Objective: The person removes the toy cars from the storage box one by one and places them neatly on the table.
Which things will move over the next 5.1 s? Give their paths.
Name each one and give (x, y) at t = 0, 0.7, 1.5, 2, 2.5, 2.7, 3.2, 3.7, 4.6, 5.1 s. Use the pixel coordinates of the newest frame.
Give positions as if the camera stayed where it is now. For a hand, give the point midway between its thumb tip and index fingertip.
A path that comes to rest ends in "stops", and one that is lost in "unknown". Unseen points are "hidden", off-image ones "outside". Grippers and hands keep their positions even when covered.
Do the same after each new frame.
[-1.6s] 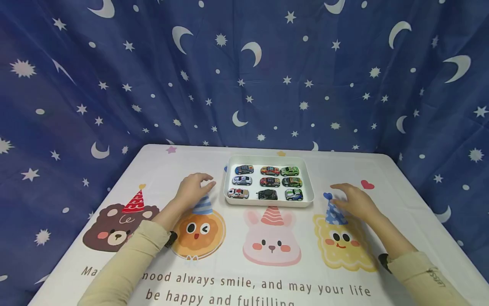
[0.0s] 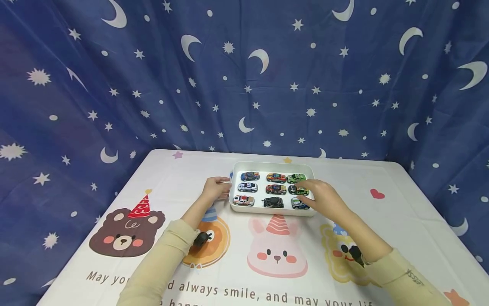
right hand: (295, 191) (275, 183) (263, 180) (255, 175) (250, 172) (249, 173) (245, 177) (248, 177) (251, 177) (253, 177)

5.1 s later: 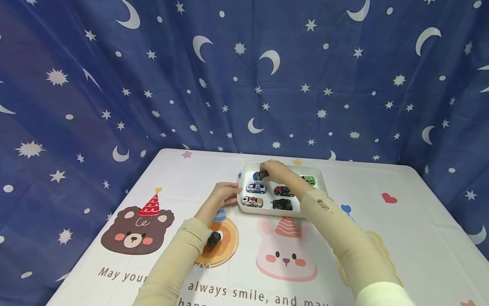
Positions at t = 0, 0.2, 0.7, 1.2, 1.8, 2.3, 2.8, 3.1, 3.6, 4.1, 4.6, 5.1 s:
blue and orange toy car: (261, 175) (262, 175) (267, 175) (281, 175) (305, 177) (327, 178) (335, 178) (337, 179) (336, 183) stops
right hand: (262, 178) (263, 178) (264, 178) (278, 177) (301, 177) (323, 179) (332, 180) (334, 180) (334, 185) (333, 184) (335, 184) (332, 180)

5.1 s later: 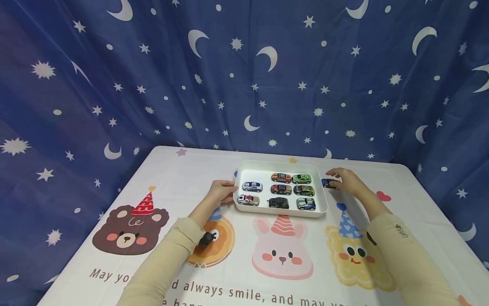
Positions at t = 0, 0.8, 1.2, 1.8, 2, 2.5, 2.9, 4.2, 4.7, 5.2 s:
right hand: (328, 178) (308, 174) (293, 177) (271, 178) (265, 176) (256, 178) (252, 184) unknown

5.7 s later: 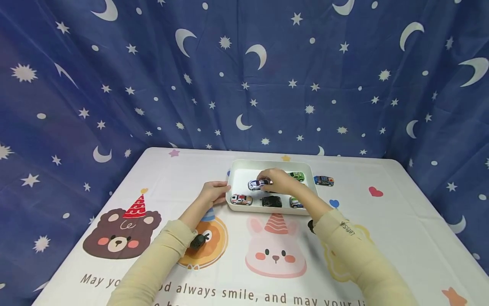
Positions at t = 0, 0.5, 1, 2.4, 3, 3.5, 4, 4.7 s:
white and blue toy car: (259, 184) (272, 185) (285, 187) (327, 191) (331, 190) (328, 192) stops
right hand: (258, 185) (271, 184) (283, 187) (324, 192) (329, 191) (325, 192) (325, 192) (319, 185)

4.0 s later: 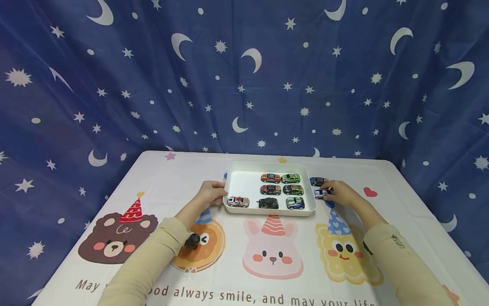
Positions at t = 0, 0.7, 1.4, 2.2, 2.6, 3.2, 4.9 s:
right hand: (321, 193) (315, 186) (294, 182) (260, 185) (246, 195) (240, 200) unknown

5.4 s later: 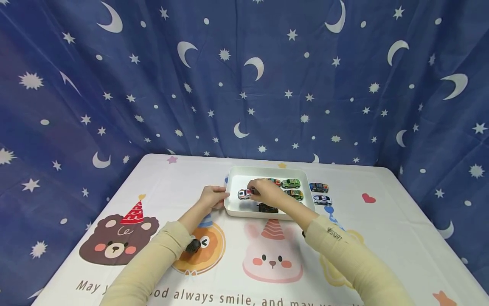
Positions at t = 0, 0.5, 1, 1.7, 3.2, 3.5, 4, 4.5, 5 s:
white and red toy car: (248, 194) (253, 198) (267, 203) (300, 205) (329, 210) (327, 210) (325, 212) stops
right hand: (248, 196) (254, 199) (268, 202) (301, 204) (328, 209) (325, 211) (323, 213) (323, 213) (323, 201)

